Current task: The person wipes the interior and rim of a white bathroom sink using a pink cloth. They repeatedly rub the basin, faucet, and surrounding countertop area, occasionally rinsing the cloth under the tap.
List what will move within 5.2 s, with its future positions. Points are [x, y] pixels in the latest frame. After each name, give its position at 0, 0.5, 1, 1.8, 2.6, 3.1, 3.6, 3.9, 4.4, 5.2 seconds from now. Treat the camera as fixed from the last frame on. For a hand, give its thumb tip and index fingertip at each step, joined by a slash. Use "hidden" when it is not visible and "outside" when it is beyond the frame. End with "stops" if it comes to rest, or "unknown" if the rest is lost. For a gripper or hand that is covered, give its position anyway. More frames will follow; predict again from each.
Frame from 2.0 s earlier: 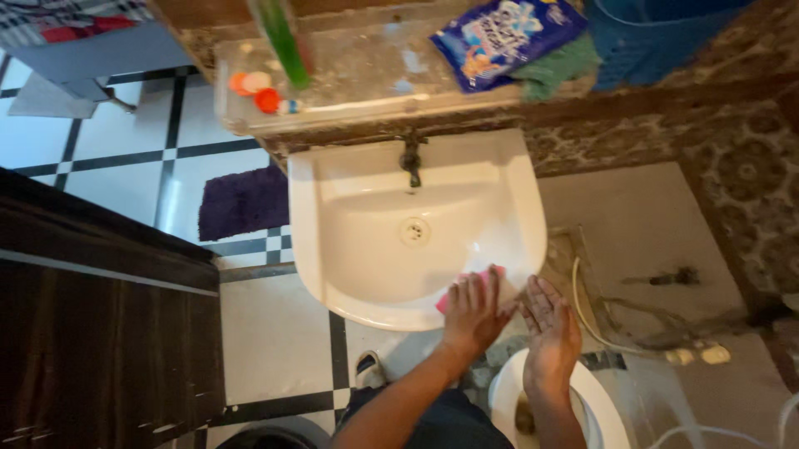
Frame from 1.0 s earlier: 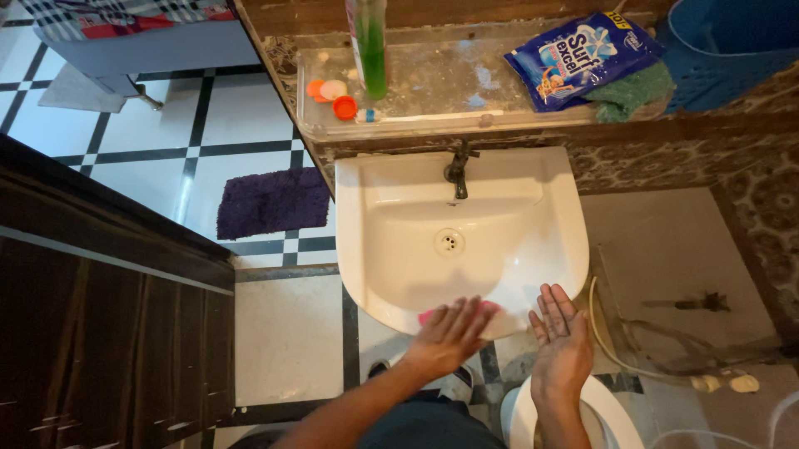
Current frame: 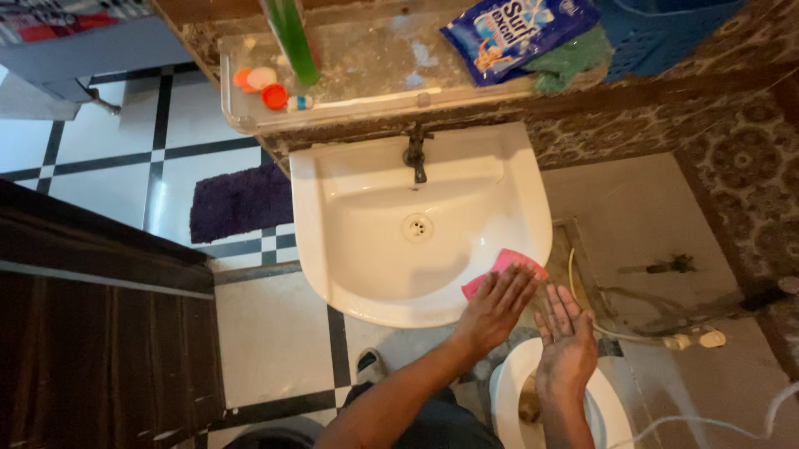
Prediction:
pink cloth: [504, 276] [398, 299] [331, 285] [485, 271] [352, 288] [307, 251] [308, 207] [308, 224] [304, 195] [336, 174]
left hand: [516, 308]/[533, 274] [414, 329]/[426, 298] [371, 323]/[356, 279] [516, 302]/[510, 260] [385, 308]/[375, 276] [355, 264]/[326, 233] [348, 214]/[315, 182] [337, 231]/[307, 201] [329, 201]/[300, 174] [375, 179]/[337, 153]
right hand: [592, 312]/[561, 290] [527, 292]/[501, 276] [495, 297]/[471, 280] [573, 302]/[545, 284] [503, 271]/[476, 261] [432, 263]/[410, 260] [421, 261]/[401, 259] [419, 259]/[400, 253] [415, 250]/[402, 236] [415, 225]/[406, 215]

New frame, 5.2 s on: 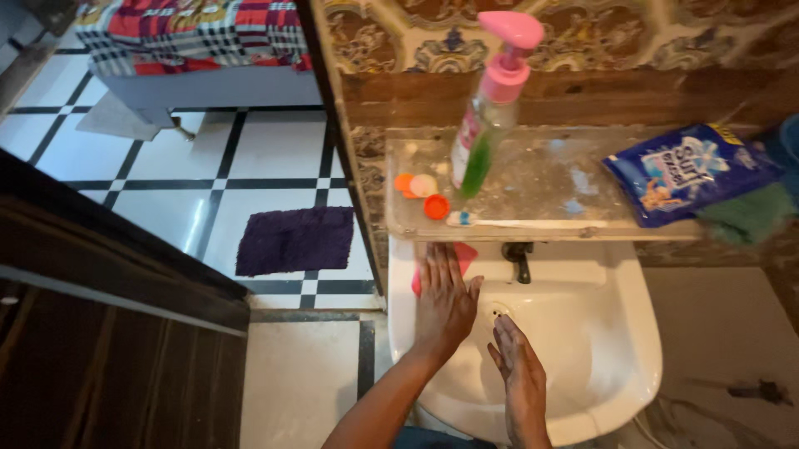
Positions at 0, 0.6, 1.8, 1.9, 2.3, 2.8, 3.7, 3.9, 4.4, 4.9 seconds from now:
pink cloth: [442, 266] [451, 264] [487, 278] [501, 280] [484, 276] [493, 282] [479, 265] [459, 268] [474, 267] [461, 265]
left hand: [480, 279]/[447, 246] [484, 275]/[450, 245] [499, 299]/[503, 266] [512, 305]/[519, 275] [501, 296]/[493, 261] [505, 299]/[508, 269] [500, 265]/[491, 240] [482, 262]/[462, 239] [497, 266]/[489, 240] [480, 266]/[474, 239]
right hand: [523, 339]/[505, 320] [550, 349]/[526, 329] [561, 343]/[530, 328] [562, 345]/[529, 330] [568, 348]/[539, 334] [561, 346]/[529, 334] [561, 340]/[533, 329] [560, 337]/[529, 327] [568, 343]/[541, 332] [564, 343]/[537, 333]

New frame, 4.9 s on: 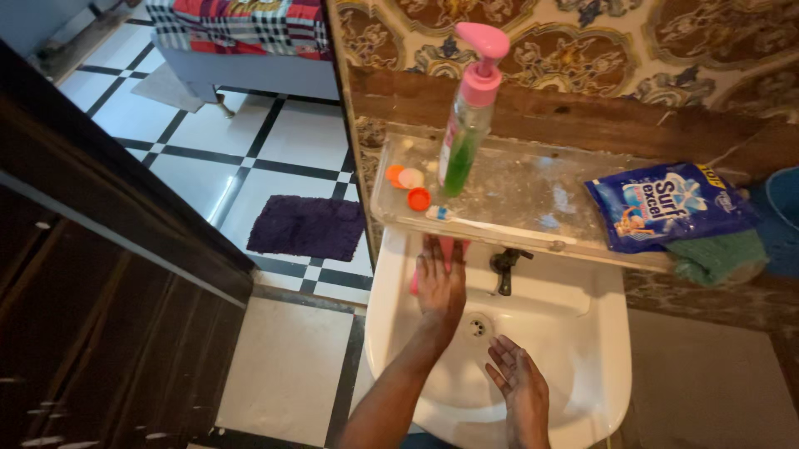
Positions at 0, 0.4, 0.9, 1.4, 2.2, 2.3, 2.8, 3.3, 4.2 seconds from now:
pink cloth: [438, 263] [411, 266] [391, 257] [387, 279] [389, 255] [387, 266] [374, 341] [373, 313] [384, 366]
left hand: [457, 267]/[454, 239] [423, 283]/[417, 244] [409, 260]/[403, 232] [403, 293]/[400, 259] [410, 261]/[400, 234] [407, 272]/[397, 245] [392, 353]/[383, 319] [392, 328]/[386, 296] [417, 396]/[404, 354]
right hand: [525, 351]/[502, 340] [511, 348]/[489, 338] [508, 353]/[487, 342] [473, 334]/[454, 326] [492, 357]/[474, 346] [489, 365]/[471, 354] [490, 409]/[468, 398] [490, 413]/[468, 397] [458, 429]/[441, 408]

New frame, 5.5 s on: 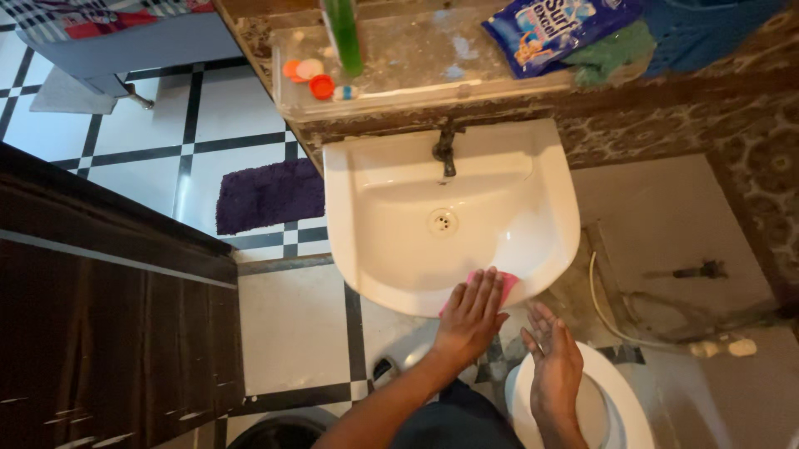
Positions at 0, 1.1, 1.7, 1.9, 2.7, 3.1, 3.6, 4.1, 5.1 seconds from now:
pink cloth: [481, 292] [544, 265] [567, 208] [565, 189] [568, 179] [560, 153] [550, 144] [557, 153] [479, 160]
left hand: [505, 314]/[497, 276] [557, 291]/[569, 256] [591, 229]/[590, 194] [590, 205]/[584, 169] [597, 197]/[583, 160] [588, 161]/[574, 126] [580, 139]/[564, 120] [588, 163]/[569, 132] [514, 156]/[482, 132]
right hand: [562, 323]/[541, 307] [597, 309]/[575, 295] [615, 280]/[595, 268] [617, 269]/[598, 260] [635, 237]/[606, 226] [643, 223]/[606, 207] [648, 214]/[610, 198] [638, 221]/[605, 205] [598, 214]/[568, 202]

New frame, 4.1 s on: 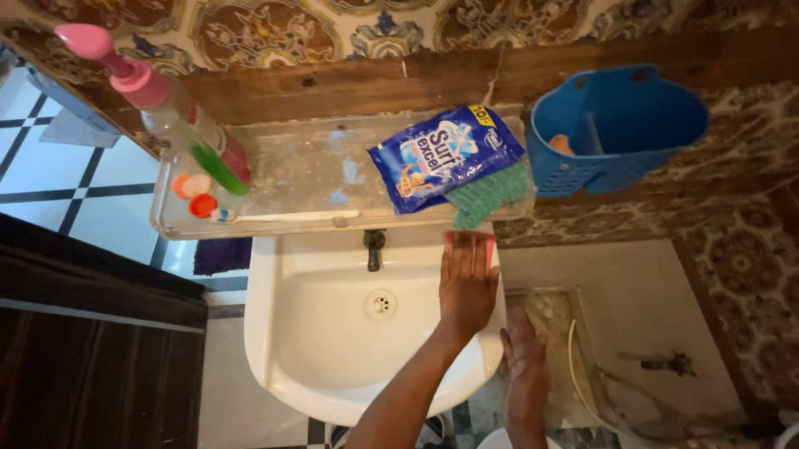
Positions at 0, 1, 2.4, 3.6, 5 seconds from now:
pink cloth: [468, 256] [396, 253] [452, 333] [381, 376] [316, 293]
left hand: [499, 270]/[480, 235] [431, 252]/[399, 225] [476, 359]/[457, 318] [403, 392]/[417, 372] [324, 310]/[331, 291]
right hand: [545, 339]/[520, 311] [497, 333]/[477, 309] [509, 383]/[487, 355] [470, 394]/[447, 370] [377, 445]/[370, 416]

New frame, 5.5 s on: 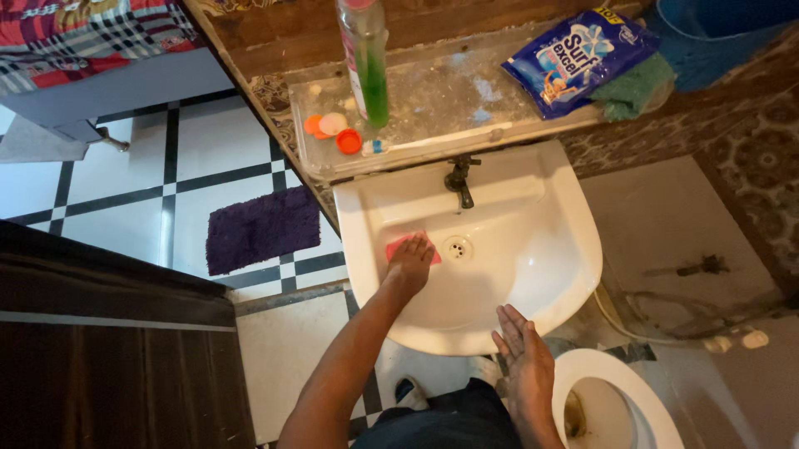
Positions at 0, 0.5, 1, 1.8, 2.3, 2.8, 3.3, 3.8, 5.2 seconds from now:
pink cloth: [412, 249] [439, 272] [451, 290] [530, 278] [549, 245] [524, 232] [558, 233] [530, 232] [494, 236]
left hand: [425, 261]/[430, 243] [457, 284]/[460, 266] [458, 298]/[468, 293] [524, 292]/[533, 275] [554, 262]/[544, 232] [534, 248]/[524, 219] [559, 251]/[555, 220] [539, 255]/[530, 216] [504, 256]/[504, 228]
right hand: [533, 323]/[508, 309] [569, 285]/[541, 274] [582, 273]/[557, 263] [603, 277]/[578, 265] [613, 275]/[587, 263] [622, 282]/[598, 270] [609, 282]/[588, 268] [609, 280]/[586, 267] [604, 281]/[580, 271]

